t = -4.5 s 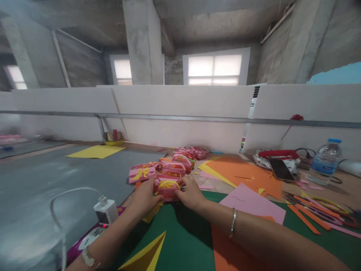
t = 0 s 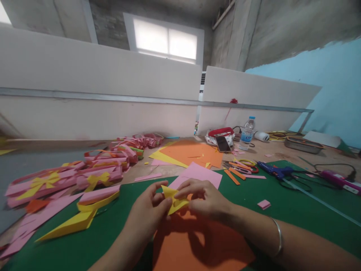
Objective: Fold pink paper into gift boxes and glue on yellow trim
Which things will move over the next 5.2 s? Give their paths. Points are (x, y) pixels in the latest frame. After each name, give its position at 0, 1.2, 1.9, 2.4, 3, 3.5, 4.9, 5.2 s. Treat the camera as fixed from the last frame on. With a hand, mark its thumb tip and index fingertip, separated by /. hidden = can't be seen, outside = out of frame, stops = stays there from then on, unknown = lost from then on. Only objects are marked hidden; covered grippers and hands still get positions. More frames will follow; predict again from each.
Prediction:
small folded yellow paper: (175, 200) (186, 199) (189, 203) (188, 197) (185, 199) (173, 200) (167, 217) (174, 198)
left hand: (176, 196)/(169, 184) (184, 201)/(180, 218) (186, 205)/(181, 223) (186, 203)/(182, 220) (187, 201)/(184, 211) (182, 193)/(180, 192) (148, 171)/(144, 175) (173, 183)/(182, 187)
right hand: (189, 204)/(174, 200) (184, 191)/(186, 193) (187, 181)/(187, 187) (186, 178)/(187, 187) (184, 187)/(185, 194) (178, 203)/(185, 203) (179, 221)/(185, 225) (182, 206)/(186, 210)

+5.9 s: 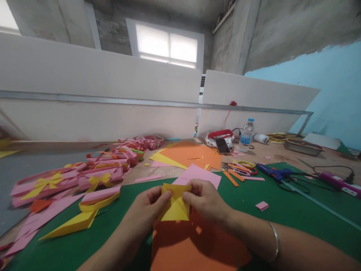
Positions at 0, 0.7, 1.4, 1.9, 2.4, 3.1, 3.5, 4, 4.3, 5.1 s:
small folded yellow paper: (176, 202) (174, 202) (173, 196) (177, 202) (179, 211) (177, 201) (178, 216) (175, 218) (175, 202) (178, 205)
left hand: (179, 192)/(180, 194) (164, 203)/(173, 191) (179, 197)/(172, 181) (181, 198)/(181, 200) (179, 204)/(181, 208) (171, 194)/(170, 199) (180, 202)/(184, 198) (164, 188)/(164, 195) (144, 175)/(136, 188) (181, 200)/(181, 204)
right hand: (185, 197)/(184, 198) (188, 201)/(177, 198) (181, 199)/(180, 198) (184, 204)/(181, 208) (182, 204)/(180, 212) (185, 195)/(186, 203) (185, 205)/(188, 213) (182, 209)/(192, 212) (183, 195)/(191, 203) (187, 197)/(175, 197)

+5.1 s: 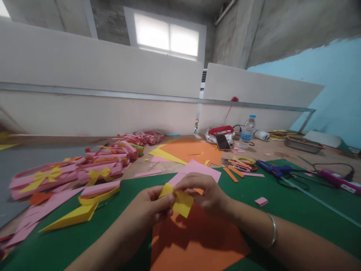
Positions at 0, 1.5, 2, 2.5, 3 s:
left hand: (180, 195)/(180, 198) (184, 198)/(188, 196) (181, 199)/(186, 197) (178, 192)/(179, 191) (176, 197)/(178, 202)
right hand: (187, 192)/(174, 192) (184, 191)/(185, 194) (182, 191)/(183, 191) (182, 192)/(180, 193) (181, 194)/(178, 199)

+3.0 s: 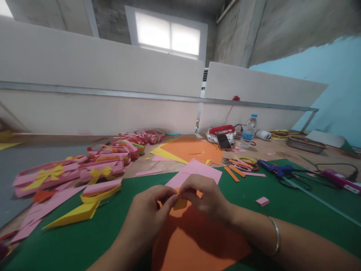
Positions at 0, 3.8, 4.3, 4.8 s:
small folded yellow paper: (179, 201) hidden hidden (172, 191)
red-handled scissors: (242, 163) (241, 163) (267, 131) (211, 179)
right hand: (182, 193)/(179, 198) (240, 162)/(239, 158) (264, 132)/(258, 126) (195, 182)/(191, 168)

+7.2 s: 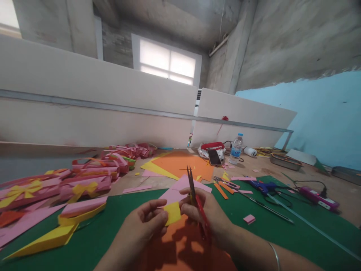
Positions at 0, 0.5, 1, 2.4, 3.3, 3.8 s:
small folded yellow paper: (172, 213) (170, 220) hidden (158, 205) hidden hidden
red-handled scissors: (197, 205) (192, 212) (187, 220) (185, 224) (189, 221) (192, 220)
left hand: (172, 209)/(166, 203) (181, 226)/(176, 227) unknown
right hand: (179, 210)/(181, 194) (178, 225)/(176, 204) (175, 237)/(176, 218) (175, 235)/(180, 230) (175, 235)/(184, 224) (178, 234)/(188, 222)

